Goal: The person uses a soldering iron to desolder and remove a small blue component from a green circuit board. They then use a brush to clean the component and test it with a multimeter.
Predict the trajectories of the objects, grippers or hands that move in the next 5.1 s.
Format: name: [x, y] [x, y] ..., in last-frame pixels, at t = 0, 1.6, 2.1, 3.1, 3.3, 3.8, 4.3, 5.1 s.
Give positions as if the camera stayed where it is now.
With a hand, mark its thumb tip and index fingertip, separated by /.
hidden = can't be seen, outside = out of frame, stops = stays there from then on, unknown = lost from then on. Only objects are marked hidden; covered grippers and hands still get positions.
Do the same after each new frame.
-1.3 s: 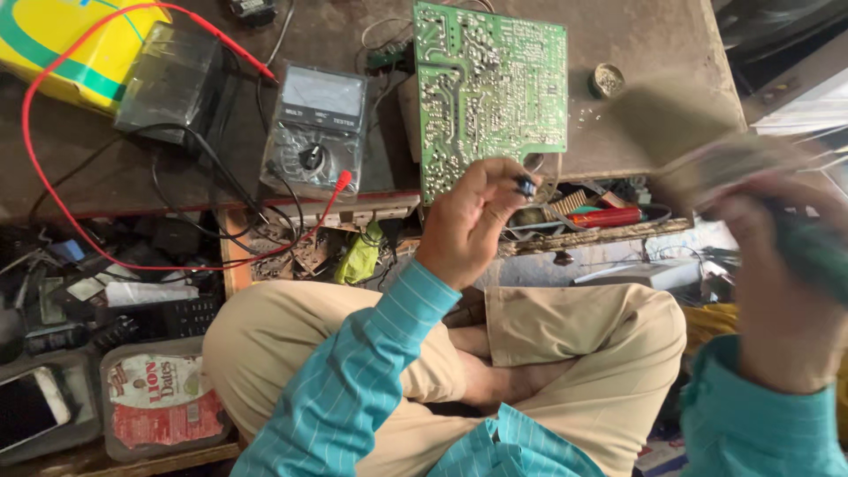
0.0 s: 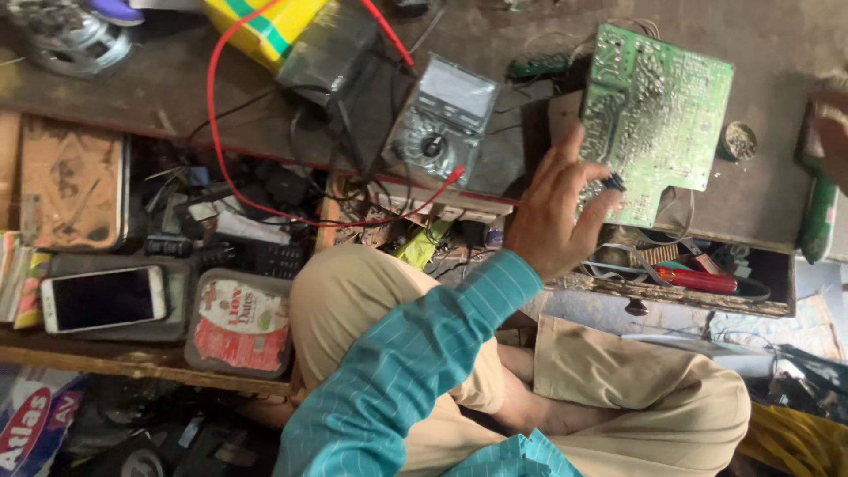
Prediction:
small blue component: [613, 183] [700, 463] [646, 355] [577, 217] [575, 234] [564, 217] [559, 217] [551, 208]
green-handled paintbrush: [824, 172] hidden [845, 181] stops
red multimeter probe: [391, 36] hidden [716, 366] [647, 293] [621, 289] [616, 289] [613, 288] [609, 284]
black multimeter probe: hidden outside [712, 345] [639, 274] [613, 265] [602, 264] [592, 261] [588, 259]
left hand: [613, 195]/[602, 170] [669, 465]/[700, 444] outside/[607, 466] [569, 230]/[567, 205] [568, 245]/[569, 222] [563, 231]/[568, 202] [562, 231]/[565, 205] [551, 221]/[550, 198]
right hand: [794, 114]/[806, 86] outside/[841, 301] [730, 367]/[693, 356] [626, 298]/[619, 268] [599, 283]/[597, 271] [600, 289]/[592, 268] [593, 284]/[592, 266] [591, 280]/[591, 263]

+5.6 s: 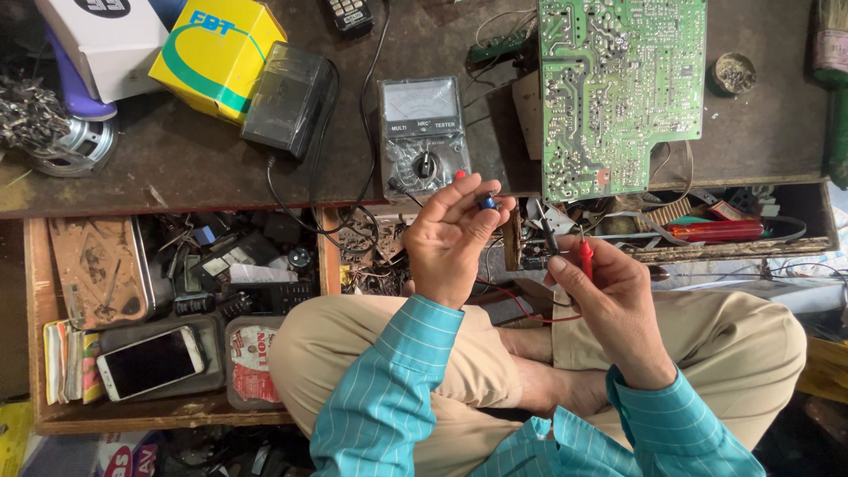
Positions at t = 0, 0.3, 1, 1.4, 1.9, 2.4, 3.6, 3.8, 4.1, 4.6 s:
small blue component: [486, 203] [493, 203] [498, 210] [498, 211] [502, 214] [506, 216] [502, 212] [505, 214] [509, 218] [503, 214]
red multimeter probe: [586, 258] [584, 258] [573, 257] [570, 255] [540, 242] [537, 239] [544, 262] [550, 240] [541, 238] [537, 257]
black multimeter probe: [550, 241] [547, 239] [536, 239] [529, 237] [530, 229] [527, 226] [546, 239] [569, 220] [559, 220] [602, 219]
left hand: [491, 214]/[481, 184] [497, 218]/[487, 185] [503, 221]/[503, 190] [504, 221]/[504, 191] stops
right hand: [557, 263]/[554, 242] [555, 264]/[554, 242] [546, 264]/[545, 242] [545, 258]/[544, 234] [540, 249]/[537, 218] [538, 246]/[536, 217] [545, 269]/[535, 264] [556, 250]/[547, 246] [545, 248]/[540, 246] [589, 241]/[601, 222]

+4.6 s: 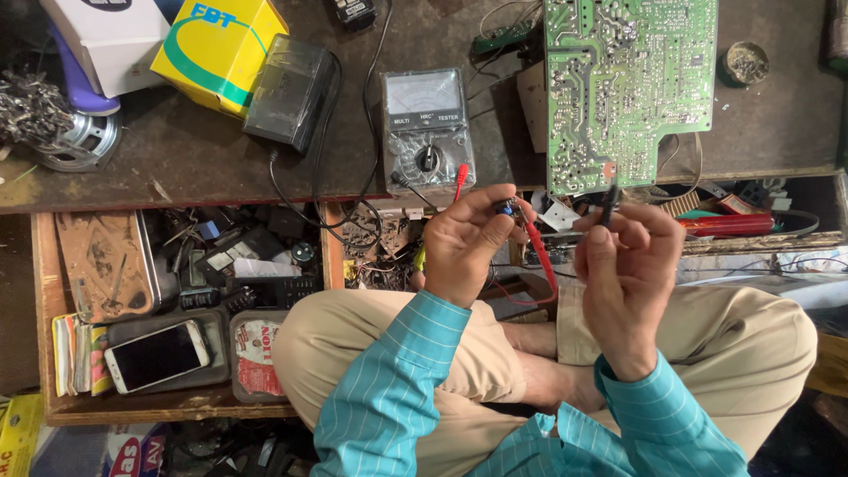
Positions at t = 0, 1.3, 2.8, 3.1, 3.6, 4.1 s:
small blue component: [506, 208] [513, 218] [527, 217] [551, 241] [534, 243] [542, 191]
red multimeter probe: [541, 252] [541, 256] [577, 239] [578, 243] [581, 242] [624, 236]
black multimeter probe: [607, 212] [566, 255] [599, 250] [592, 262] [596, 261] [650, 255]
left hand: [511, 220]/[513, 188] [517, 230]/[516, 199] [526, 231]/[522, 203] [546, 255]/[545, 219] [530, 259]/[530, 224] [543, 202]/[545, 169]
right hand: [593, 234]/[606, 215] [551, 245]/[561, 238] [568, 252]/[561, 251] [560, 255]/[553, 256] [565, 259]/[551, 251] [616, 267]/[636, 235]

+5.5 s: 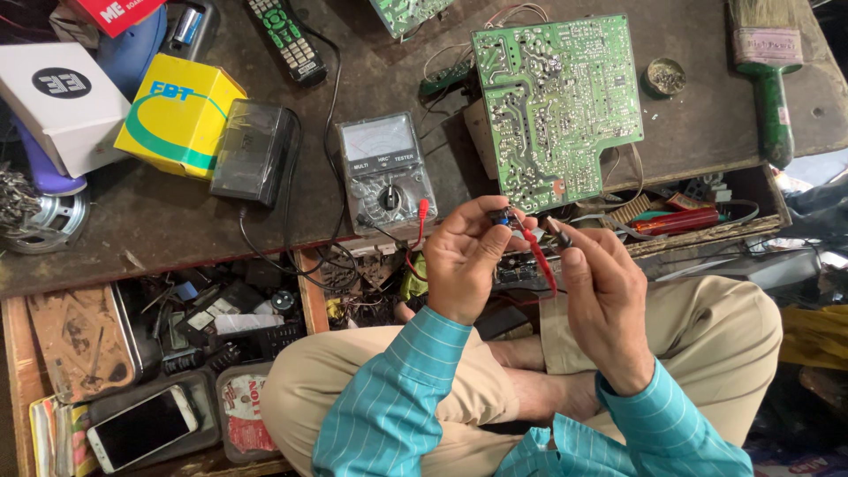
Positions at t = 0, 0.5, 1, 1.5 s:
red multimeter probe: [539, 256] [535, 238] [528, 233] [531, 243]
black multimeter probe: [564, 242] [552, 260] [556, 258] [535, 266]
right hand: [560, 250]/[555, 225] [542, 251]/[544, 232] [543, 248]/[545, 232] [542, 271]/[533, 261]

